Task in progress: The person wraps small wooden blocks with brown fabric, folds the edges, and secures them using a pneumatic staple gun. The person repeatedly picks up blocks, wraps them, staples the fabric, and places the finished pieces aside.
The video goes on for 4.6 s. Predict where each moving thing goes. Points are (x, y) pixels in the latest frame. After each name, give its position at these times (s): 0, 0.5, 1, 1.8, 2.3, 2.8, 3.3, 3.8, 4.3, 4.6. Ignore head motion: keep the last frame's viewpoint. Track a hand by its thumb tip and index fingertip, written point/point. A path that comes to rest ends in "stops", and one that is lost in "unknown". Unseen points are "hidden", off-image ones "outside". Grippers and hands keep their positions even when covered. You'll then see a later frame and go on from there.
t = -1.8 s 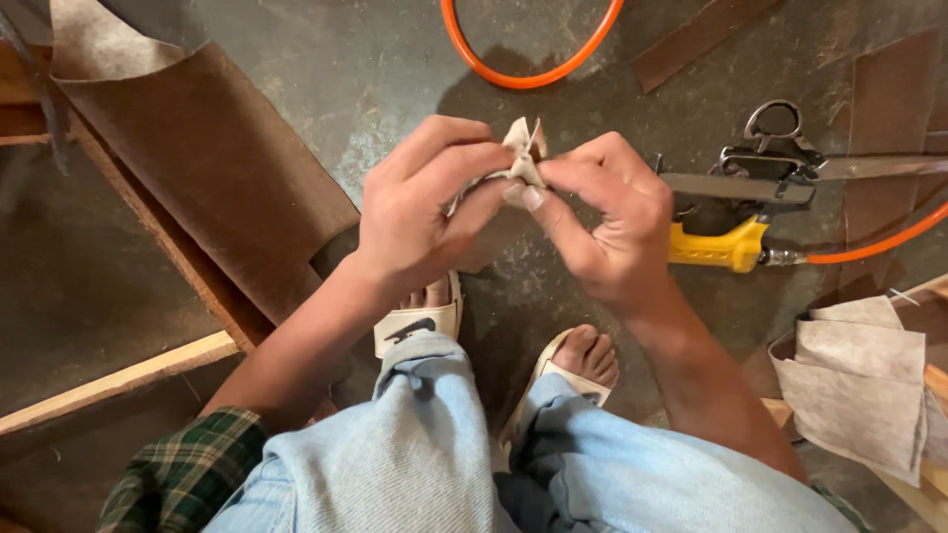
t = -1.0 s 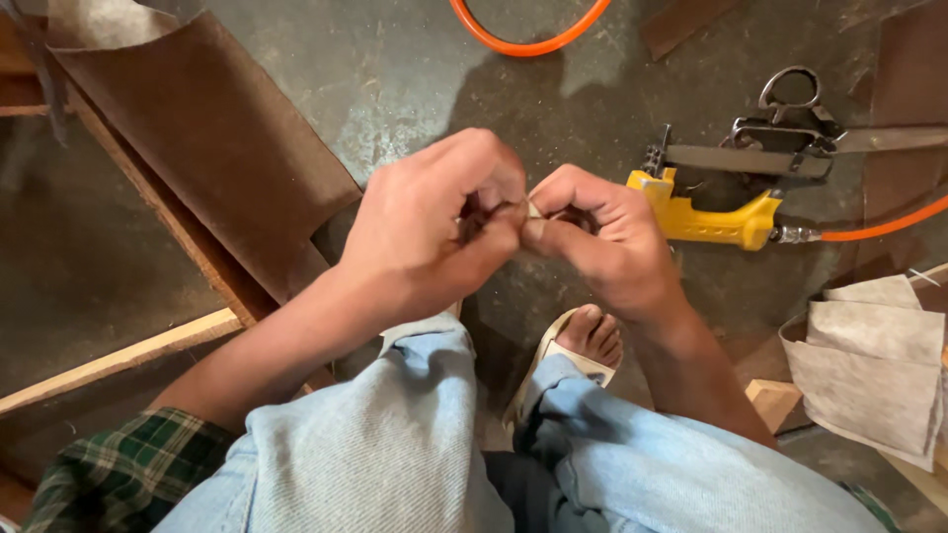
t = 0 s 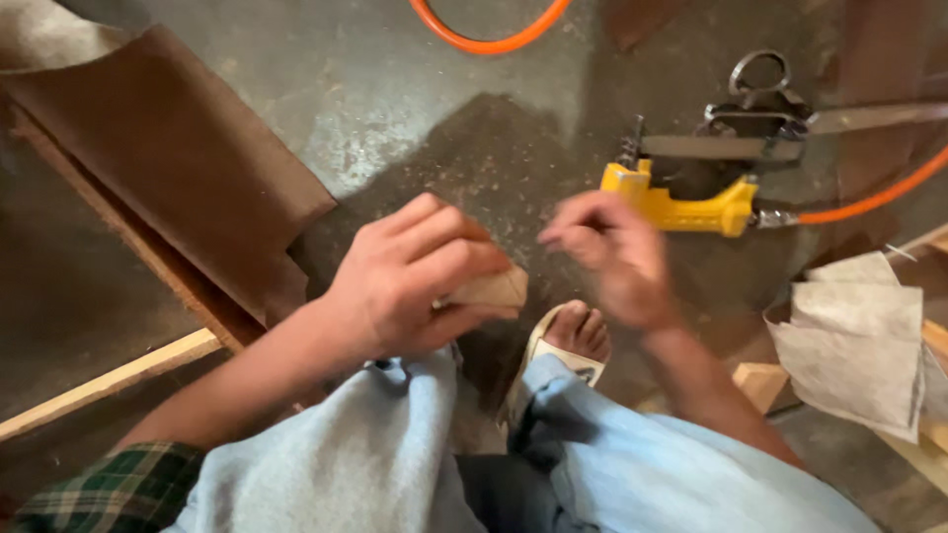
long wooden block wrapped in beige fabric: (481, 289) (475, 297) (348, 30) (369, 53) (364, 64) (478, 147) (472, 152) (470, 169) (462, 157) (466, 168)
yellow pneumatic staple gun with orange hose: (684, 200) (668, 199) (626, 166) (534, 157) (614, 191) stops
left hand: (504, 315)/(500, 259) (518, 363)/(543, 320) (486, 80)/(501, 50) (461, 176)/(482, 84) (439, 147)/(476, 74) (470, 137)/(478, 81) (452, 153)/(459, 103) (471, 139)/(471, 109) (461, 131)/(431, 71) (464, 166)/(481, 109)
right hand: (573, 234)/(567, 227) (688, 244)/(690, 171) (611, 224)/(620, 210) (553, 205)/(551, 178) (600, 238)/(617, 192) (472, 159)/(483, 111) (527, 136)/(555, 103) (533, 139)/(549, 119) (513, 135)/(540, 98) (519, 162)/(555, 125)

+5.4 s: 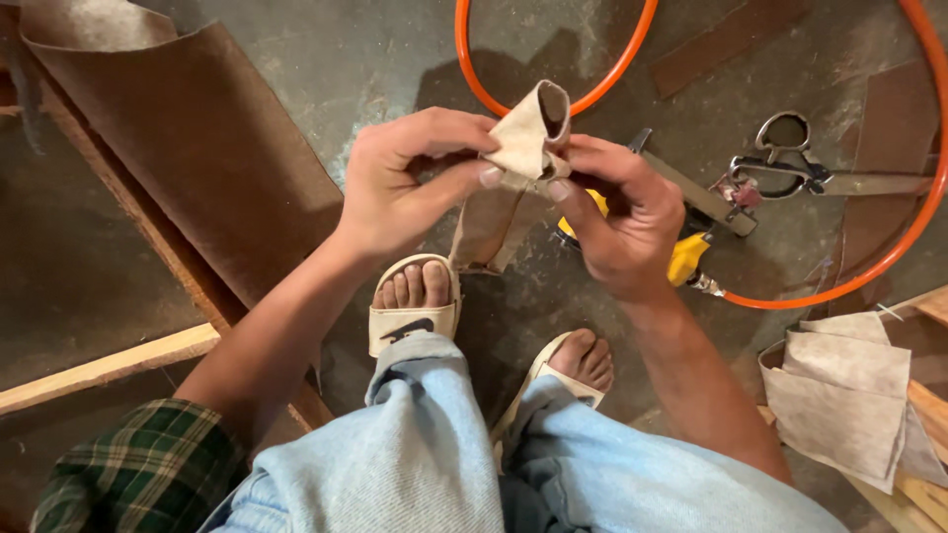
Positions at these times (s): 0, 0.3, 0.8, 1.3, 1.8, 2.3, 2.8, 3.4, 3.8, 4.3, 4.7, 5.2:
long wooden block wrapped in beige fabric: (507, 185) (506, 189) (513, 204) (529, 215) (536, 229) (539, 209) (536, 211) (540, 214) (533, 218) (537, 214) (532, 219) (540, 206)
yellow pneumatic staple gun with orange hose: (643, 230) (643, 230) (643, 230) (643, 230) (643, 230) (636, 228) (687, 174) (652, 206) (649, 208) (688, 193) (664, 196) (669, 187)
left hand: (484, 177)/(482, 146) (487, 174)/(493, 150) (518, 152)/(531, 144) (596, 150)/(658, 69) (590, 206)/(636, 130) (567, 211)/(600, 152) (567, 213)/(604, 154) (562, 222)/(593, 167) (576, 193)/(622, 118) (583, 205)/(611, 124) (582, 196)/(599, 133) (577, 215)/(568, 111)
right hand: (555, 187)/(570, 161) (559, 178)/(566, 158) (580, 147)/(568, 110) (589, 129)/(594, 128) (576, 199)/(590, 172) (647, 274)/(667, 219) (684, 203)/(682, 209) (625, 228)/(629, 245) (623, 228)/(631, 250) (653, 212)/(657, 225) (628, 221)/(631, 232) (636, 209)/(633, 210)

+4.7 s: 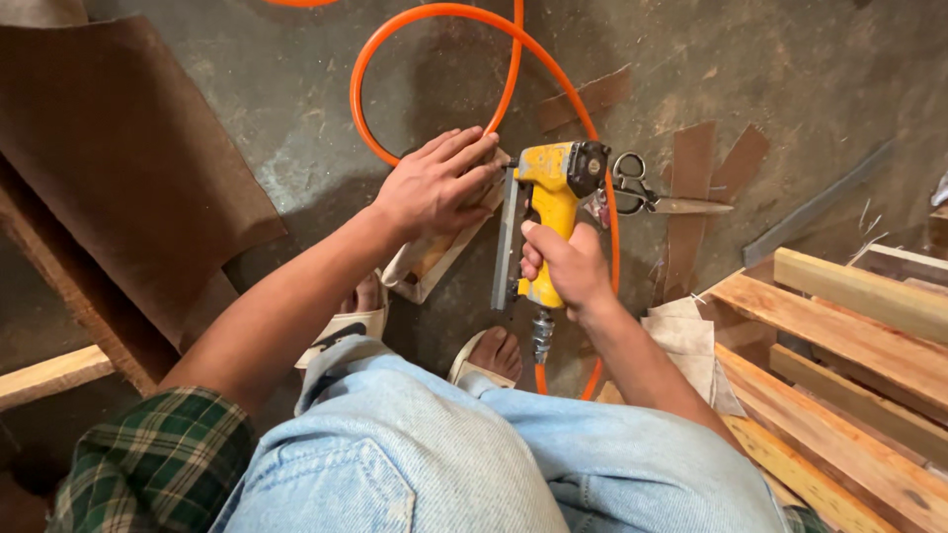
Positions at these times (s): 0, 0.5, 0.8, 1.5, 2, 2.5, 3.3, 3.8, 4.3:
long wooden block wrapped in beige fabric: (447, 230) (455, 218) (450, 224) (507, 284) outside outside hidden hidden hidden
yellow pneumatic staple gun with orange hose: (551, 210) (555, 205) (540, 205) (537, 229) stops
small bare wooden block: (610, 394) (610, 394) (610, 394) (610, 394) (610, 394) (610, 394) (589, 405) (532, 325) (433, 187)
small brown fabric piece with beige reverse: (686, 367) (686, 367) (686, 367) (686, 367) (686, 367) (686, 367) (686, 367) (621, 320) (417, 171)
left hand: (488, 210)/(501, 159) (485, 226)/(478, 139) (479, 227)/(468, 148) (442, 278)/(466, 238) unknown
right hand: (526, 229)/(529, 239) (532, 221)/(529, 222) (520, 224)/(521, 232) (529, 273)/(536, 235) outside outside (580, 403)/(619, 405) (646, 386)/(641, 326) (444, 215)/(472, 157)

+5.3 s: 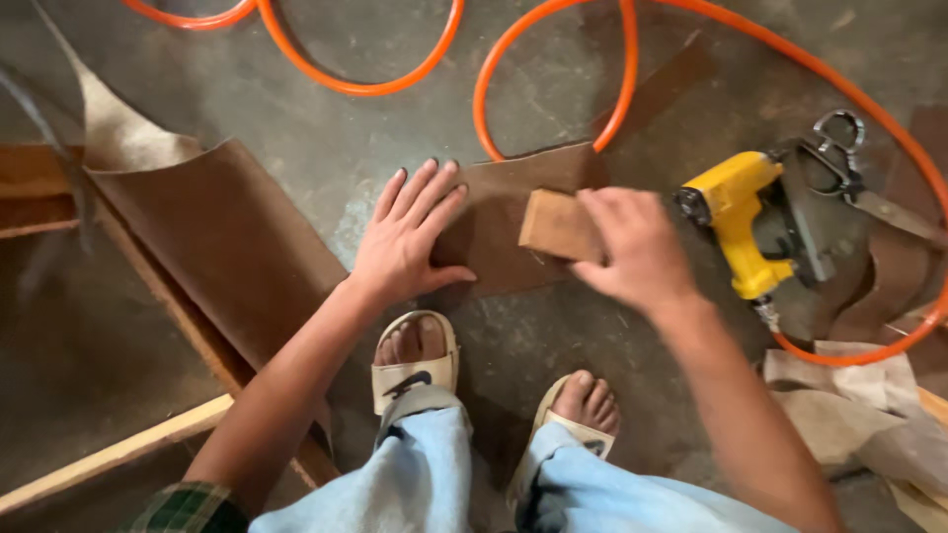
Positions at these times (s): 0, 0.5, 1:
small bare wooden block: (563, 225) (510, 230) (524, 248)
small brown fabric piece with beige reverse: (515, 222) (505, 223) (525, 245)
left hand: (467, 279)/(458, 186) (463, 283)/(453, 180) (481, 245)/(489, 173)
right hand: (524, 249)/(524, 122) (424, 235)/(335, 68) (519, 188)/(547, 108)

